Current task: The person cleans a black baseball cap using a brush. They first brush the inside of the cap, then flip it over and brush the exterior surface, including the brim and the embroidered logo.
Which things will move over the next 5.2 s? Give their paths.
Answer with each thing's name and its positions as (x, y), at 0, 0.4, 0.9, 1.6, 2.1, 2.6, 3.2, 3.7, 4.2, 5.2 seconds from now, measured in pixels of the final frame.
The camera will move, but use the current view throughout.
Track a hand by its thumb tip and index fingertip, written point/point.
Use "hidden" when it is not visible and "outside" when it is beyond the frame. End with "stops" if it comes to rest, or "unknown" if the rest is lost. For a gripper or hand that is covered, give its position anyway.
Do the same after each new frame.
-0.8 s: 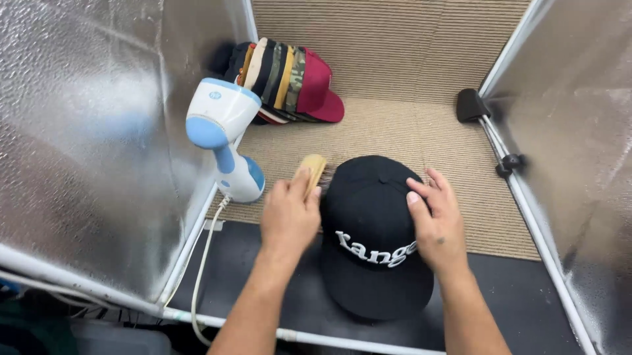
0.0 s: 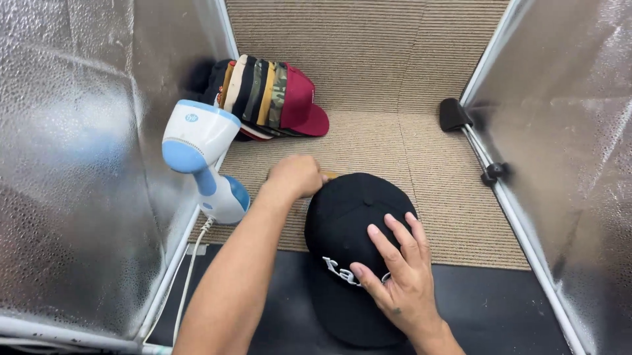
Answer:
wooden bristle brush: (327, 177) (380, 168) (347, 195) (365, 249) (404, 325) (331, 304) (435, 299) (338, 296) (295, 264) (289, 241)
left hand: (327, 177)/(314, 177) (383, 167)/(376, 169) (345, 211)/(340, 198) (366, 282)/(359, 255) (391, 345)/(406, 332) (321, 325)/(332, 306) (439, 336)/(439, 306) (329, 319)/(339, 308) (290, 282)/(295, 270) (294, 252)/(284, 239)
right hand: (356, 266)/(372, 231) (356, 266)/(373, 231) (400, 200)/(391, 185) (349, 181)/(352, 169) (349, 181)/(345, 181) (351, 180)/(346, 179) (349, 180)/(346, 179) (350, 180)/(344, 180) (349, 180)/(345, 179) (360, 175)/(356, 172)

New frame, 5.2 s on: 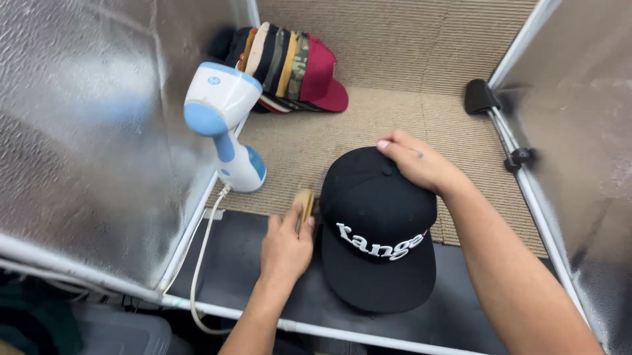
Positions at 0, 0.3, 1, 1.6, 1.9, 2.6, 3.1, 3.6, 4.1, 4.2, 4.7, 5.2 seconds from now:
wooden bristle brush: (304, 209) (368, 168) (356, 127) (371, 140) (401, 166) (453, 210) (468, 210) (442, 225) (473, 187) (455, 181) (450, 180) (442, 224)
left hand: (309, 220)/(299, 207) (375, 194)/(371, 171) (358, 140)/(351, 126) (390, 216)/(356, 188) (391, 215)/(358, 191) (385, 218)/(359, 195) (372, 228)/(355, 191) stops
right hand: (380, 146)/(375, 145) (414, 169)/(416, 181) (398, 212)/(443, 143) (380, 162)/(376, 132) (403, 156)/(401, 162) (475, 206)/(469, 225) (476, 198)/(494, 206) (441, 241)/(454, 229) (470, 188)/(474, 156) (456, 187)/(451, 151) (458, 203)/(456, 165) (442, 204)/(435, 207)

